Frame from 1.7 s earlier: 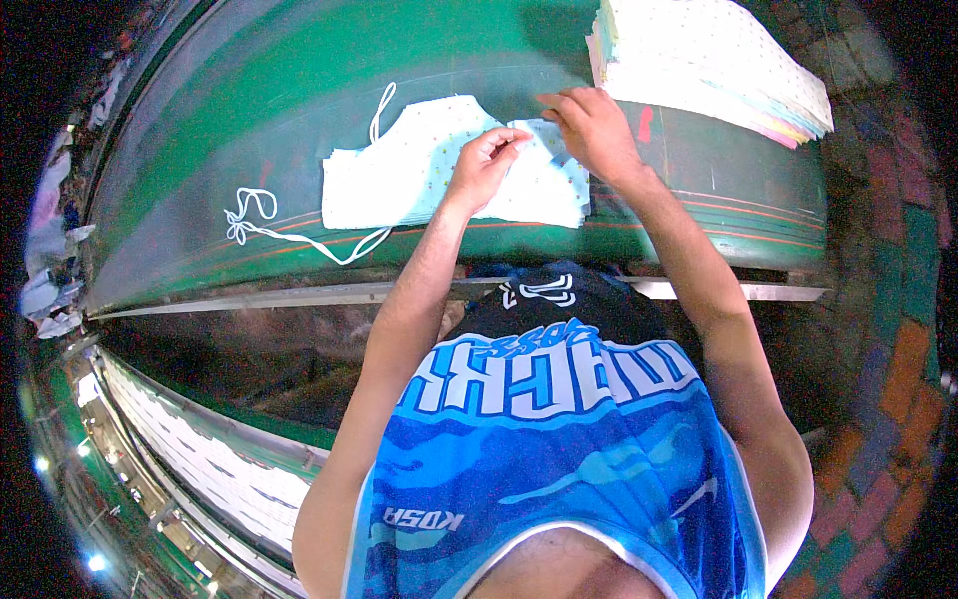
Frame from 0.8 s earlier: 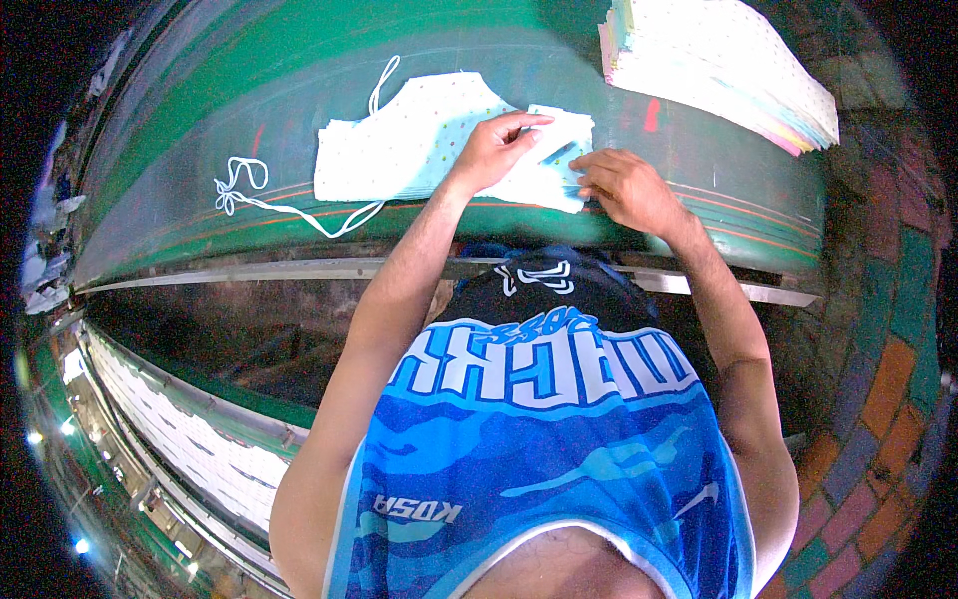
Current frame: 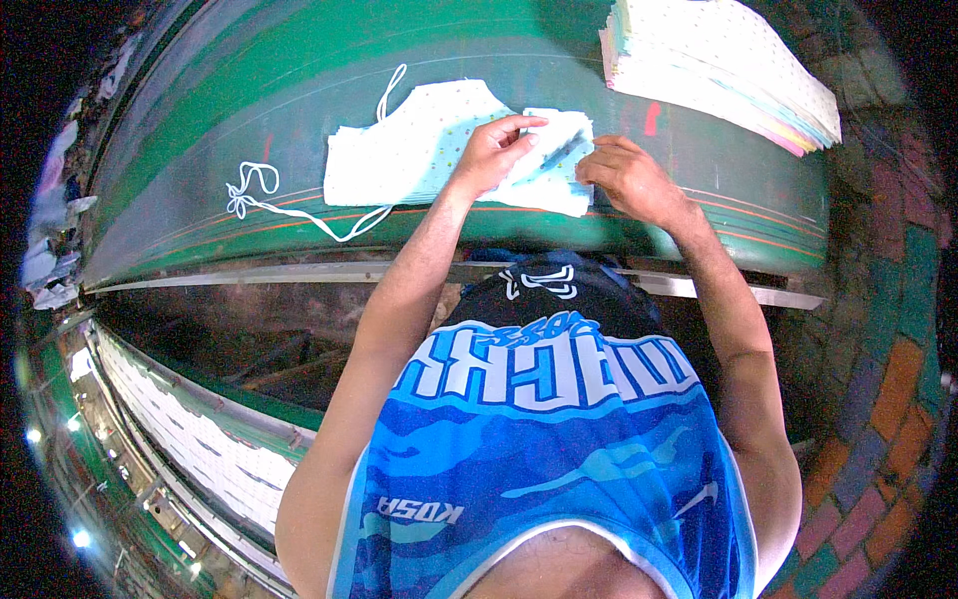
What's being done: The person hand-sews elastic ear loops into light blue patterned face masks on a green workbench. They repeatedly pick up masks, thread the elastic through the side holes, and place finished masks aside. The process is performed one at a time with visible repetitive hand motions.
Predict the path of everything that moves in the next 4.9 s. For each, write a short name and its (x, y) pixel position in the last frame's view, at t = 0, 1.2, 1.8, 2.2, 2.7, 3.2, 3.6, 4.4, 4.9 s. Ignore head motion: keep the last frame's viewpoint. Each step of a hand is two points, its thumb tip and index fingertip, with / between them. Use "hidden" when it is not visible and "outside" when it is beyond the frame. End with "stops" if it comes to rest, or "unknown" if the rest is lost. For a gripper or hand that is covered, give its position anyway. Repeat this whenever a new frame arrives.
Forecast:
right hand: (598, 184)/(585, 175) (586, 171)/(580, 152) (600, 195)/(592, 182) (612, 191)/(597, 177) (594, 153)/(576, 140) (552, 126)/(543, 111) (581, 176)/(575, 159) (604, 190)/(588, 180) (570, 139)/(547, 117)

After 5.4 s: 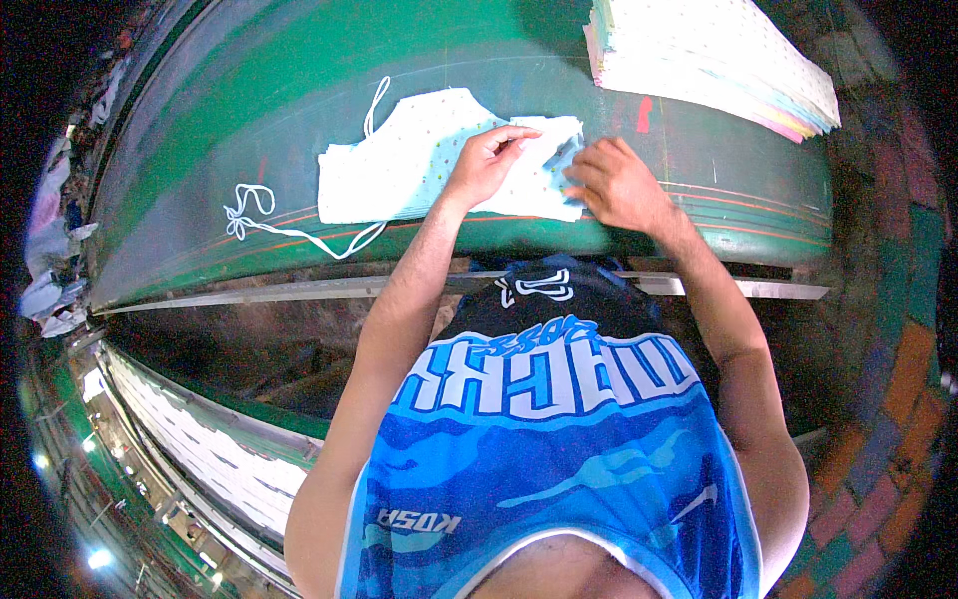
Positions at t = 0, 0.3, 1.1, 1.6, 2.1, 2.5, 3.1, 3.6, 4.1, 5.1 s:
right hand: (581, 185)/(568, 168) (593, 206)/(573, 188) (586, 190)/(586, 182) (583, 188)/(581, 181) (557, 148)/(550, 136) (544, 137)/(530, 122) (589, 204)/(573, 187) (598, 191)/(587, 184) (551, 140)/(526, 124) (595, 206)/(584, 191)

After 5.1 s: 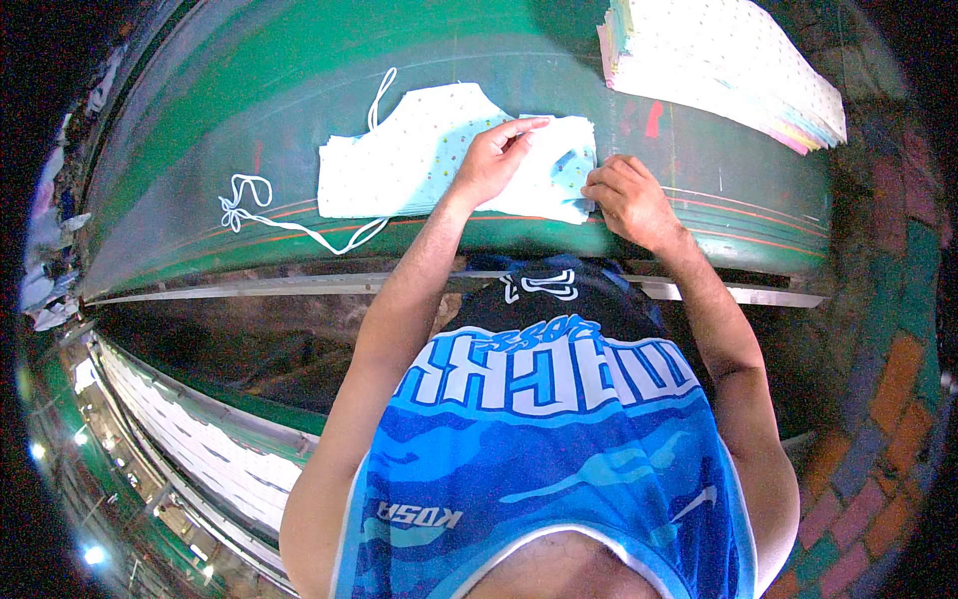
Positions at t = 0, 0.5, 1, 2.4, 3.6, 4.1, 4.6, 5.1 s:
right hand: (600, 207)/(590, 191) (598, 196)/(598, 187) (590, 188)/(588, 181) (595, 182)/(579, 172) (595, 204)/(584, 192) (595, 178)/(581, 164) (560, 142)/(538, 122) (583, 199)/(576, 185)

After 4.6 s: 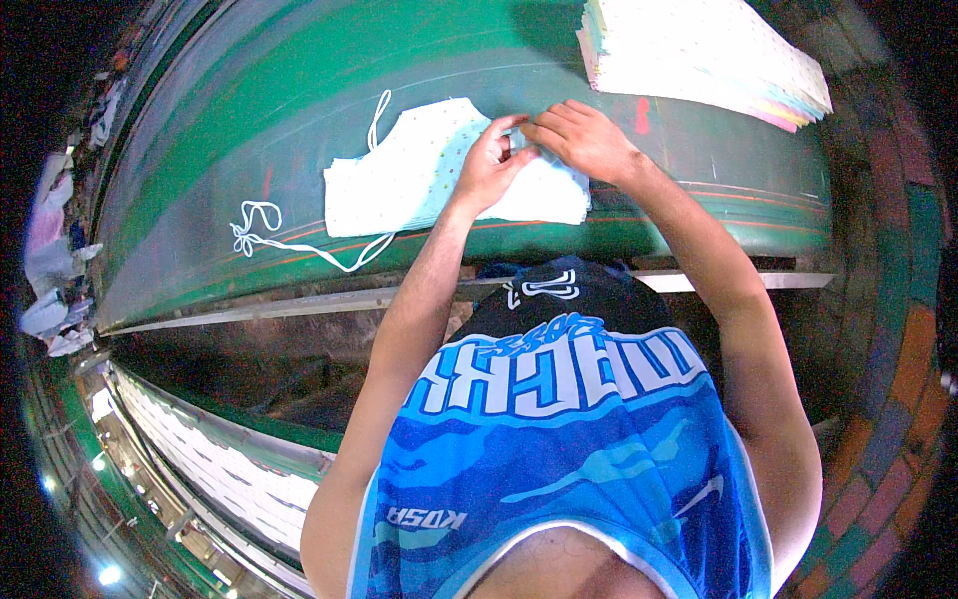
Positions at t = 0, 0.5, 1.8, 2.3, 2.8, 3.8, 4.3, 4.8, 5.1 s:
bundle of light blue patterned fabric pieces: (442, 169) (436, 170) (435, 169) (437, 167) (441, 167) (356, 218) (428, 22) (453, 8) (459, 13)
left hand: (533, 152)/(530, 127) (522, 148)/(535, 145) (538, 151)/(543, 131) (545, 130)/(533, 94) (599, 214)/(615, 187) (311, 200)/(319, 175) (308, 87)/(301, 78) (322, 83)/(313, 59) (362, 67)/(345, 40)
right hand: (550, 147)/(526, 129) (580, 200)/(571, 187) (561, 150)/(543, 138) (578, 108)/(580, 101) (556, 108)/(556, 115) (610, 130)/(618, 65) (648, 23)/outside (628, 45)/(616, 5) (590, 56)/(584, 18)

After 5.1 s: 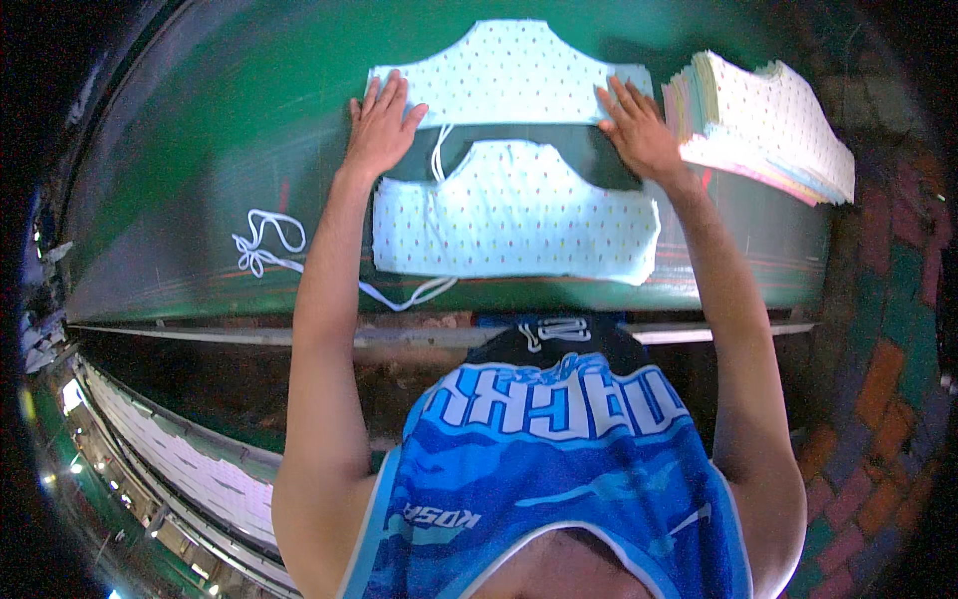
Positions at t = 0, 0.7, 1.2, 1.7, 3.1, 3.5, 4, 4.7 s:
bundle of light blue patterned fabric pieces: (510, 76) (461, 115) stops
stack of light blue patterned fabric pieces: (513, 217) (513, 217) (513, 217) (513, 217) (459, 194) (449, 206) (466, 213) (468, 217)
left hand: (404, 112)/(391, 83) (437, 236)/(410, 206) (562, 245)/(563, 236) (523, 243)/(525, 236) (542, 218)/(548, 205) (549, 232)/(553, 205) (556, 218)/(542, 178) (554, 244)/(558, 233)
right hand: (604, 121)/(601, 86) (619, 253)/(613, 238) (621, 241)/(621, 234) (575, 245)/(573, 240) (580, 247)/(570, 237) (571, 233)/(564, 225) (568, 202)/(560, 194) (604, 247)/(584, 235)

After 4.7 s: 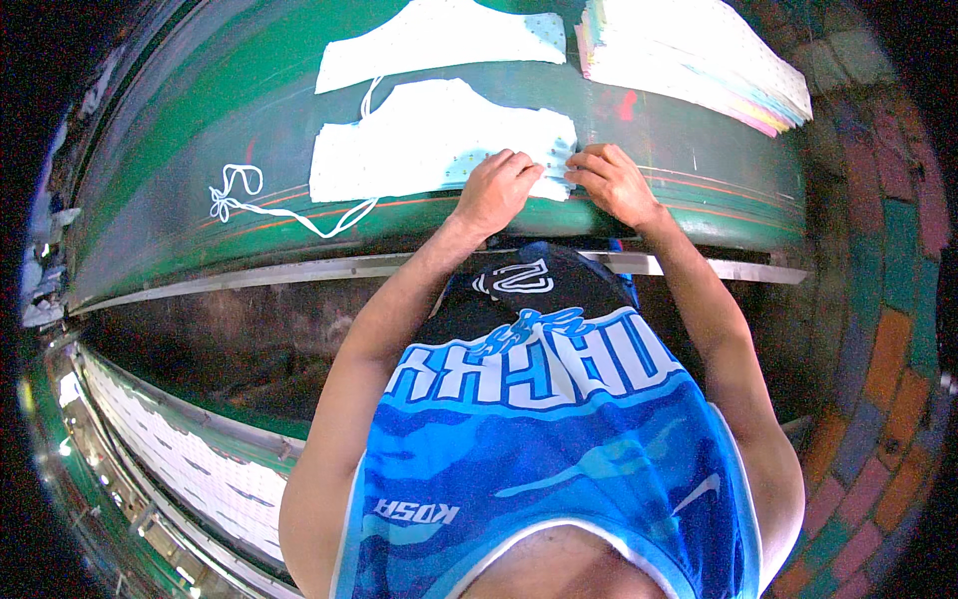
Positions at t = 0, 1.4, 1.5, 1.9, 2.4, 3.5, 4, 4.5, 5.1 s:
left hand: (536, 181)/(540, 169) (531, 130)/(528, 129) (530, 129)/(527, 127) (531, 129)/(530, 126) (536, 140)/(535, 137) (532, 141)/(531, 131) (530, 148)/(541, 141) (532, 146)/(544, 136) (531, 145)/(552, 136)
right hand: (591, 188)/(570, 172) (579, 175)/(564, 161) (581, 177)/(565, 162) (578, 172)/(571, 164) (583, 176)/(576, 172) (554, 137)/(543, 126) (577, 158)/(565, 146) (588, 186)/(580, 179) (577, 162)/(574, 155)

